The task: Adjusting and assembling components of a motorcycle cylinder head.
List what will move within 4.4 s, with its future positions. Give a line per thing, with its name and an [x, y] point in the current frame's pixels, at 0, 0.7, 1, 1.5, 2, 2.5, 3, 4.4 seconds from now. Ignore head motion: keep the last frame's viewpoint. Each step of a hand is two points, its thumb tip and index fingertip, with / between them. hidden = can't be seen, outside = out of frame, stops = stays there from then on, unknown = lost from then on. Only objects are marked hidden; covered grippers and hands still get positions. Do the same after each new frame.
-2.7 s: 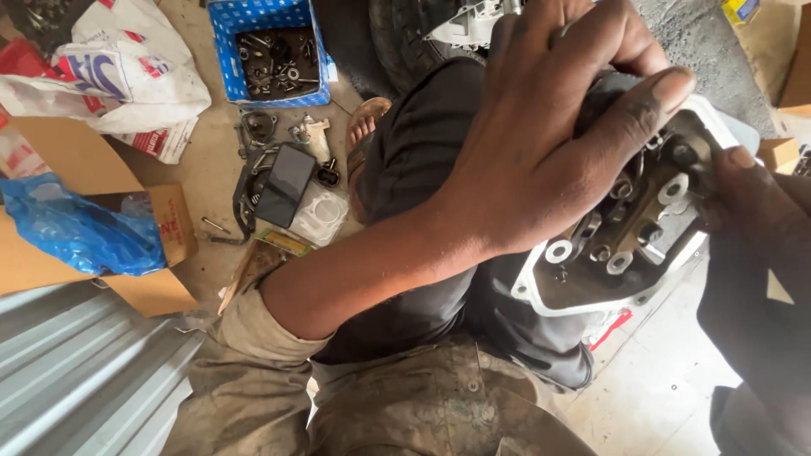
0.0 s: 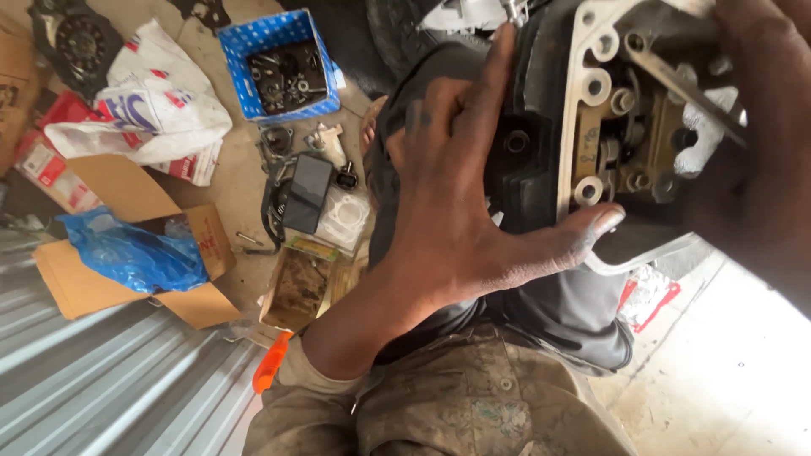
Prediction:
motorcycle cylinder head: [621, 133] [631, 156] [623, 145] [610, 146] [611, 133] [584, 149] [590, 158] [627, 188]
steel ring spanner: [691, 91] [655, 103] [639, 108] [611, 101] [602, 97] [608, 132] [618, 131] [645, 94]
small round-headed tappet adjusting tool: hidden hidden [452, 61] [449, 66] [471, 67] hidden hidden [626, 120]
left hand: [597, 236]/[500, 38] [594, 115]/[532, 76] [580, 111]/[520, 91] [576, 115]/[523, 88] [580, 128]/[606, 103] [572, 176]/[534, 76] [566, 193]/[528, 69] [613, 170]/[699, 111]
right hand: [706, 125]/[704, 3] [671, 180]/[655, 104] [670, 173]/[643, 90] [622, 196]/[638, 92] [601, 203]/[615, 94] [608, 178]/[625, 88] [609, 155]/[614, 82] [641, 121]/[602, 126]

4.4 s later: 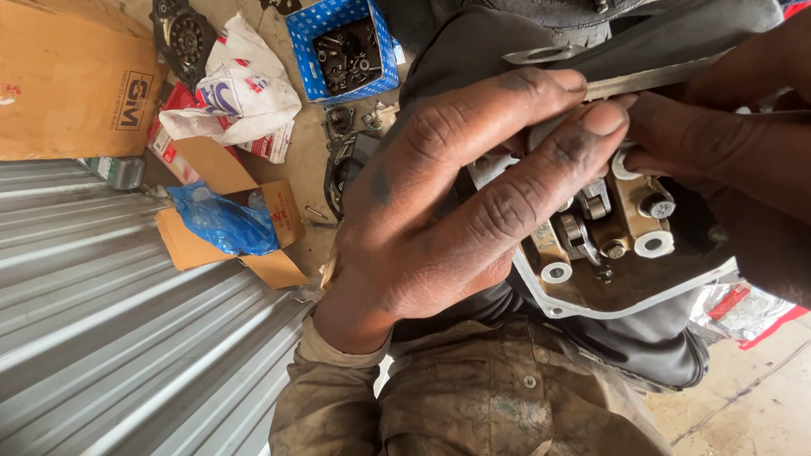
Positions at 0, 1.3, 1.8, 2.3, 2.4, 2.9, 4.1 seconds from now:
motorcycle cylinder head: [608, 196] [565, 166] [516, 187] [662, 179] [636, 222] [689, 117] [618, 211]
steel ring spanner: [659, 79] hidden hidden outside outside outside outside
small round-headed tappet adjusting tool: [551, 130] [482, 110] hidden hidden hidden hidden hidden
left hand: [562, 182]/[607, 123] [535, 132]/[511, 142] [591, 324]/[597, 300] [486, 261]/[429, 159] [594, 328]/[472, 192] [609, 204]/[492, 94] [550, 119]/[516, 27]
right hand: [649, 113]/[613, 119] [547, 221]/[533, 159] unknown

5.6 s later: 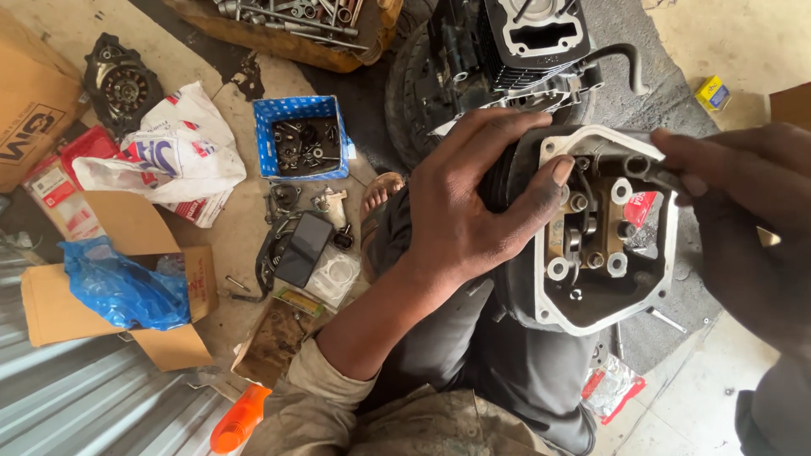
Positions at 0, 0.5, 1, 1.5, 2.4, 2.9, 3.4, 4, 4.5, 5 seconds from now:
motorcycle cylinder head: [593, 228] [589, 227] [570, 217] [588, 236] [587, 250] [587, 249] [580, 251] [576, 250] [593, 228] [578, 253]
steel ring spanner: [684, 187] [641, 187] [613, 176] [646, 217] [663, 218] [662, 215] [654, 220] [654, 220] [639, 244] [621, 275]
small round-headed tappet adjusting tool: hidden hidden hidden hidden [620, 145] [625, 156] [614, 148] [619, 149] [629, 160] hidden
left hand: [563, 169]/[542, 126] [570, 173]/[543, 125] [572, 164]/[540, 116] [549, 174]/[541, 115] [627, 167]/[629, 135] [607, 172]/[629, 142] [644, 190]/[638, 134] [656, 188]/[632, 148] [645, 179]/[636, 156] [662, 196]/[696, 175]
right hand: [694, 168]/[671, 134] [647, 217]/[626, 173] [612, 217]/[581, 159] [631, 212]/[612, 180] [621, 212]/[603, 184] [625, 211]/[605, 187] [616, 219]/[602, 199] [613, 224]/[598, 200] [585, 243]/[594, 225] [589, 252]/[603, 190]

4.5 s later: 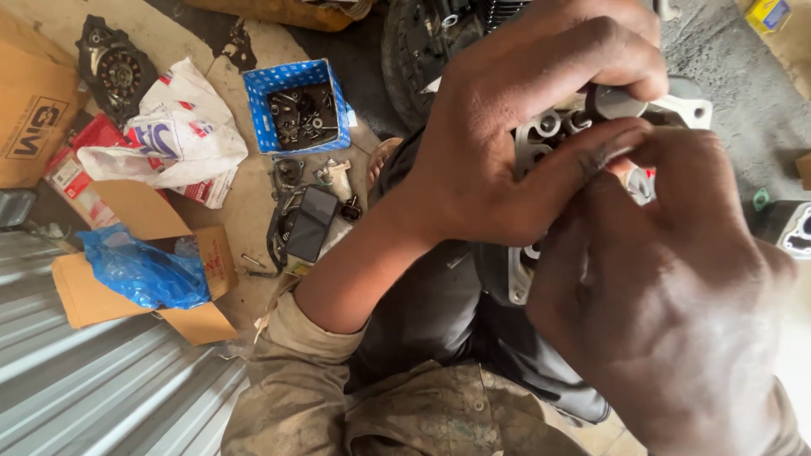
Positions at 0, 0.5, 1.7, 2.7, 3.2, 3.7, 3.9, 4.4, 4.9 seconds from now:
motorcycle cylinder head: [583, 190] [562, 223] [566, 192] [568, 201] [567, 200] [564, 184] [562, 185] [582, 171] [578, 172]
steel ring spanner: [647, 202] [617, 244] [673, 97] [664, 123] [657, 113] [683, 100] [703, 100] [733, 103] [622, 131]
left hand: [642, 124]/[626, 97] [661, 145]/[699, 114] [555, 103]/[557, 76] [558, 110]/[558, 80] [557, 108]/[557, 73] [545, 106]/[545, 70] [547, 113]/[552, 74] [574, 96]/[553, 70] [556, 94]/[552, 71]
right hand: [579, 207]/[590, 184] [578, 219]/[592, 143] [615, 127]/[623, 106] [581, 129]/[579, 112] [586, 121]/[584, 102] [676, 128]/[631, 76] [692, 185]/[626, 106] [760, 154]/[737, 169] [657, 156]/[643, 115]

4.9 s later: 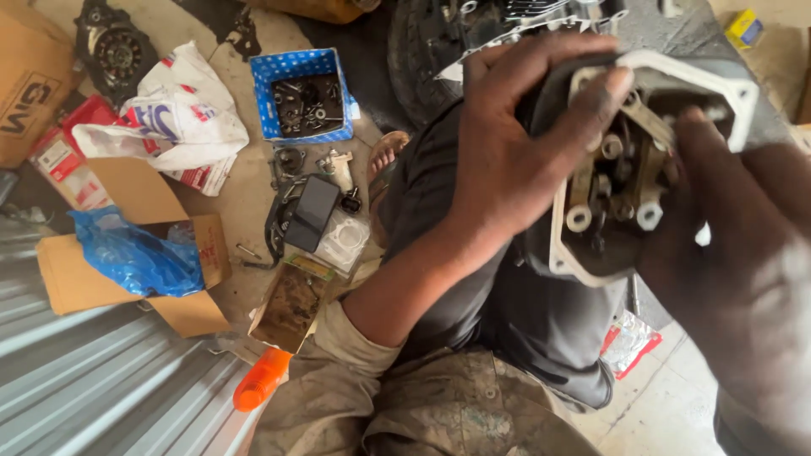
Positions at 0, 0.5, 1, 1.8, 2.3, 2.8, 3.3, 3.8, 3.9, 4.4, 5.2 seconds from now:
motorcycle cylinder head: [627, 171] [627, 180] [620, 179] [613, 178] [612, 180] [619, 167] [628, 159] [625, 154] [622, 156] [605, 189] [618, 176]
steel ring spanner: [665, 137] [690, 147] [646, 130] [635, 133] [636, 131] [684, 131] [667, 127] [657, 122] [647, 121] [638, 168] [631, 187]
left hand: [618, 94]/[609, 74] [619, 110]/[612, 73] [606, 120]/[600, 77] [595, 120]/[589, 79] [595, 120]/[585, 80] [593, 103]/[582, 69] [606, 111]/[584, 63] [597, 112]/[585, 58] [592, 109]/[578, 60] [606, 118]/[580, 93] [617, 120]/[594, 91]
right hand: [697, 162]/[689, 123] [675, 154]/[702, 142] [619, 136]/[618, 98] [616, 124]/[614, 97] [622, 132]/[617, 96] [700, 138]/[669, 109] [693, 180]/[659, 108] [686, 159]/[647, 92] [685, 158]/[644, 89] [734, 292]/[688, 308] [655, 344]/[624, 331]

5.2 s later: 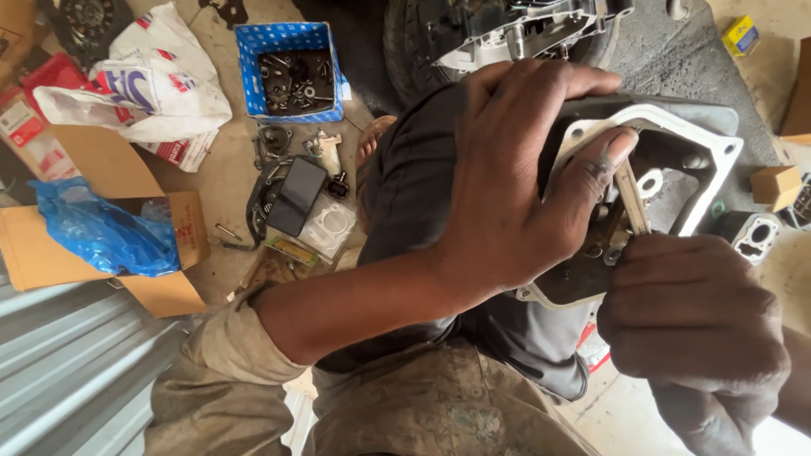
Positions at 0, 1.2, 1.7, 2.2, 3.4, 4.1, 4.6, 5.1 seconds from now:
motorcycle cylinder head: [621, 196] [589, 178] [699, 224] outside [603, 226] [599, 227] [627, 237] [647, 253]
steel ring spanner: [635, 209] hidden hidden hidden [630, 163] [630, 177] [652, 183] [713, 199]
left hand: [622, 138]/[599, 105] outside [805, 228]/outside outside [611, 118]/[594, 79] [616, 115]/[594, 85] [635, 130]/[641, 83] [633, 142]/[634, 109]

